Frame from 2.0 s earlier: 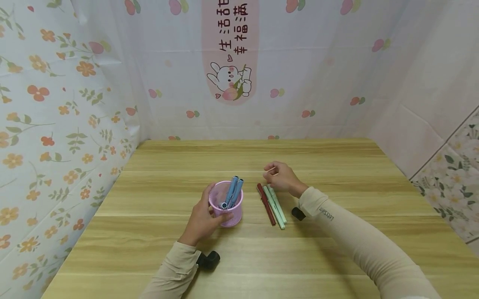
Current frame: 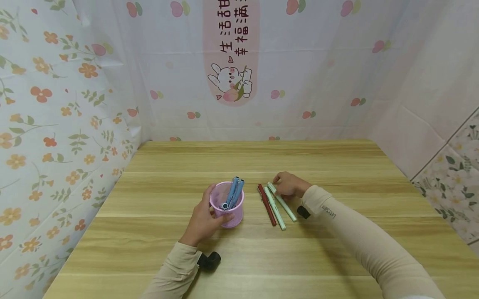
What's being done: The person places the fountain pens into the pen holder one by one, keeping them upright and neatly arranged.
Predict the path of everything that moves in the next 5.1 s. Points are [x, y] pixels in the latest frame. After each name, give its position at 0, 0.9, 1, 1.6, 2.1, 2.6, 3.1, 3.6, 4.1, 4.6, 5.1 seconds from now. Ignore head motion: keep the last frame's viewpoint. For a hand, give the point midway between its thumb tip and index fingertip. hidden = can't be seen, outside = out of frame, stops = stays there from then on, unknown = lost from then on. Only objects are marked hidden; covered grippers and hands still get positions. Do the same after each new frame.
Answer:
mint green fountain pen: [282, 202] [282, 195] [282, 194] [278, 191] [274, 187] [269, 182] [265, 177] [260, 175] [252, 175] [248, 178] [238, 195]
right hand: [277, 189] [277, 183] [277, 182] [275, 178] [271, 171] [269, 165] [267, 160] [265, 157] [261, 159] [255, 164] [249, 179]

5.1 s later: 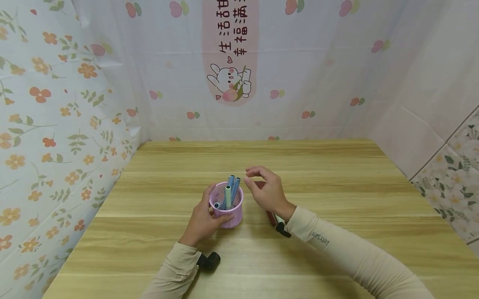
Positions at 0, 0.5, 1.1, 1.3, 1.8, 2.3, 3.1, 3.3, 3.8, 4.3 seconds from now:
mint green fountain pen: [278, 218] [278, 218] [278, 218] [278, 218] [274, 210] [276, 208] [275, 204] [276, 204] [275, 202] [271, 200]
right hand: [248, 179] [249, 183] [264, 185] [268, 188] [271, 195] [272, 196] [274, 193] [273, 193] [273, 194] [271, 189]

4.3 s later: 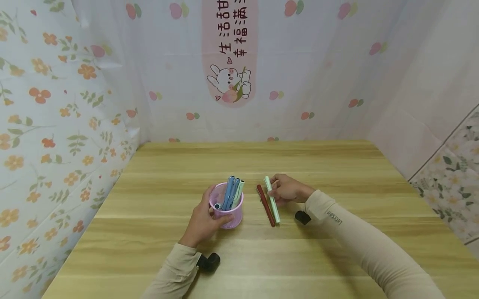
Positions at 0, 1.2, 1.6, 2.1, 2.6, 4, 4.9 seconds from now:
mint green fountain pen: [272, 200] [266, 191] [264, 189] [260, 185] [257, 183] [249, 176] [244, 183]
right hand: [270, 190] [265, 179] [264, 177] [261, 174] [259, 170] [258, 161] [249, 172]

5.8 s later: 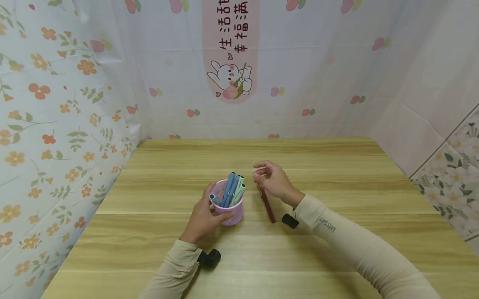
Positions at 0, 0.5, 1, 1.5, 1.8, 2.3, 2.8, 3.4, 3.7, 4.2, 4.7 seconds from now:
dark red fountain pen: [266, 203] [266, 203] [266, 203] [267, 202] [269, 202] [269, 201] [268, 200] [267, 196] [267, 194] [265, 190] [265, 186]
right hand: [256, 171] [263, 180] [263, 187] [265, 194] [266, 194] [266, 192] [263, 191] [263, 188] [262, 186] [262, 182] [261, 176]

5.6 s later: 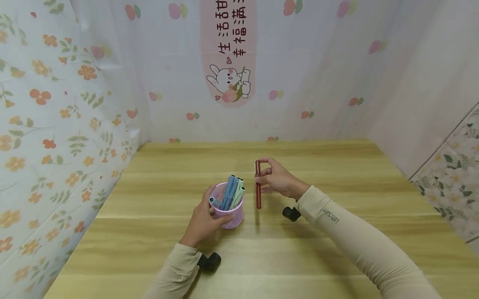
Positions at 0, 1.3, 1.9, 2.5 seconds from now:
dark red fountain pen: [258, 184] [249, 172] [246, 171] [243, 172]
right hand: [259, 169] [256, 156] [254, 154] [251, 158]

